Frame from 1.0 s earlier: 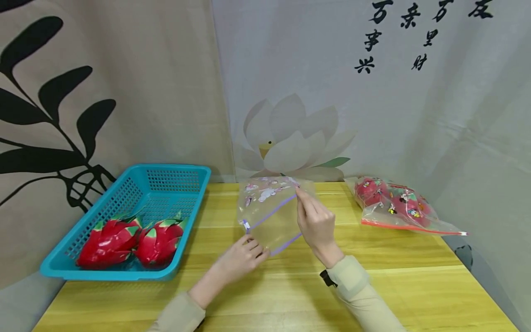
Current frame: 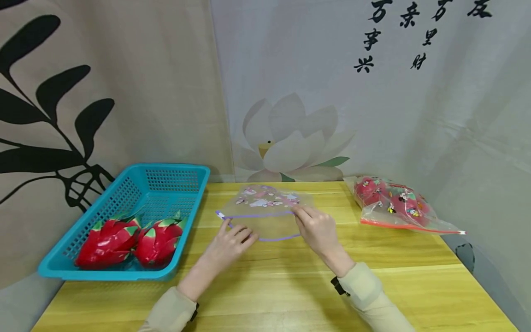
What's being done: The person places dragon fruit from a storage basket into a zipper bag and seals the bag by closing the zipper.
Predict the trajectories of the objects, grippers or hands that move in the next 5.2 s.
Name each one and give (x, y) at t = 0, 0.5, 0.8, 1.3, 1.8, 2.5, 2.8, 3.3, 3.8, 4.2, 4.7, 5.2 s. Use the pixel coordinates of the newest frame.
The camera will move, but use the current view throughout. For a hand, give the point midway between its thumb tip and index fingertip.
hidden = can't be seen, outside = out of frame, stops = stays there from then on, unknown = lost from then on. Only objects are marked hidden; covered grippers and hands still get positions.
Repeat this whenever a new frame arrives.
left hand: (247, 237) (250, 249) (248, 245) (242, 236) (247, 248) (246, 242) (247, 245) (246, 246) (236, 233) (186, 216) (169, 235) (169, 240)
right hand: (289, 211) (296, 193) (293, 195) (286, 202) (291, 193) (287, 195) (287, 195) (285, 193) (285, 194) (283, 195) stops

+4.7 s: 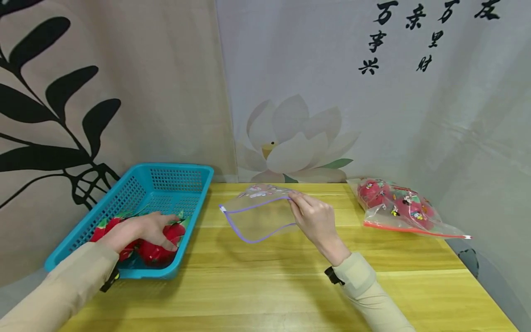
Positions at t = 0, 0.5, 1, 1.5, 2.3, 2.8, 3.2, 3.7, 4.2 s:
clear zipper bag with purple seal: (261, 212) (260, 212) (261, 212) (262, 212) (263, 211) (263, 211) (263, 211) (270, 209) (267, 203)
red dragon fruit with green tips: (162, 243) (164, 243) (165, 241) (169, 227) (168, 214) (181, 220) (194, 227) (214, 239) (232, 246)
left hand: (172, 234) (172, 239) (172, 239) (172, 226) (172, 217) (187, 222) (199, 231) (220, 247) (235, 257)

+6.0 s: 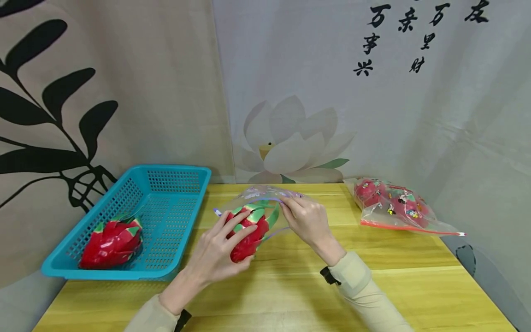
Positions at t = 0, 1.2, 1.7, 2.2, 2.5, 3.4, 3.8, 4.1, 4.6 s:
left hand: (249, 241) (251, 236) (254, 246) (257, 250) (258, 248) (255, 236) (252, 228) (248, 221) (254, 233)
right hand: (275, 202) (268, 207) (269, 201) (270, 201) (269, 202) (267, 206) (268, 211) (267, 213) (270, 206)

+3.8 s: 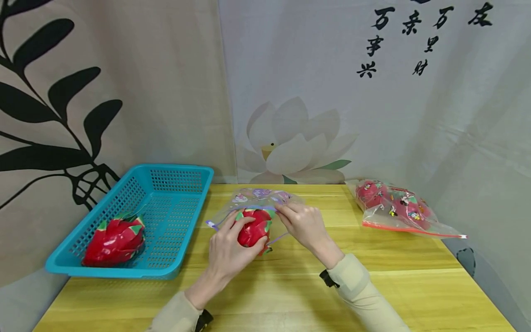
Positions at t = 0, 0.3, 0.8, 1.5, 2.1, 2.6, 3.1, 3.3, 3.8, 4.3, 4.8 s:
clear zipper bag with purple seal: (260, 204) (260, 204) (266, 207) stops
red dragon fruit with green tips: (252, 229) (250, 227) (253, 232) (258, 237) (260, 234) (265, 233) (268, 232) (269, 231) (271, 228) (272, 227) (276, 222)
left hand: (255, 228) (251, 221) (256, 233) (260, 250) (263, 243) (263, 240) (265, 239) (268, 238) (268, 235) (266, 231) (269, 226)
right hand: (271, 211) (270, 214) (272, 206) (274, 206) (277, 205) (278, 204) (279, 201) (277, 198) (278, 195) (284, 198) (286, 196)

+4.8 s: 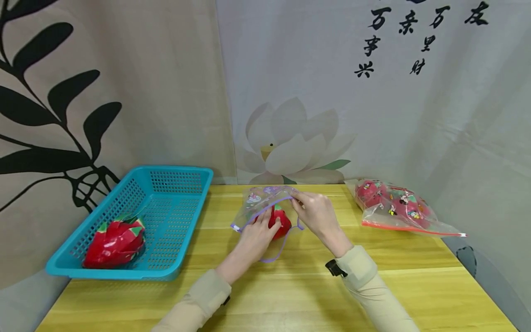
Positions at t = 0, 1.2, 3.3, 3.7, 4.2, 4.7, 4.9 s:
red dragon fruit with green tips: (275, 222) (277, 212) (277, 203) stops
left hand: (269, 226) (270, 214) (268, 204) (266, 210) (266, 219) (265, 217) (265, 213)
right hand: (285, 196) (289, 199) (289, 191) (289, 189) (287, 187) stops

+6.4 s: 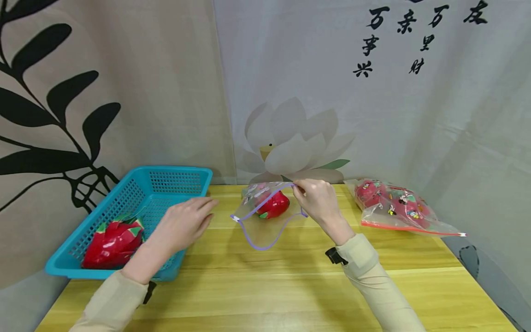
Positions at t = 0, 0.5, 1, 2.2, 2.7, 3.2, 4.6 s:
red dragon fruit with green tips: (114, 244) (117, 246) (117, 242) (132, 226) (142, 218) (159, 216) (229, 239)
left hand: (211, 209) (138, 222) (128, 243) (134, 232) (145, 226) (163, 227) (229, 252)

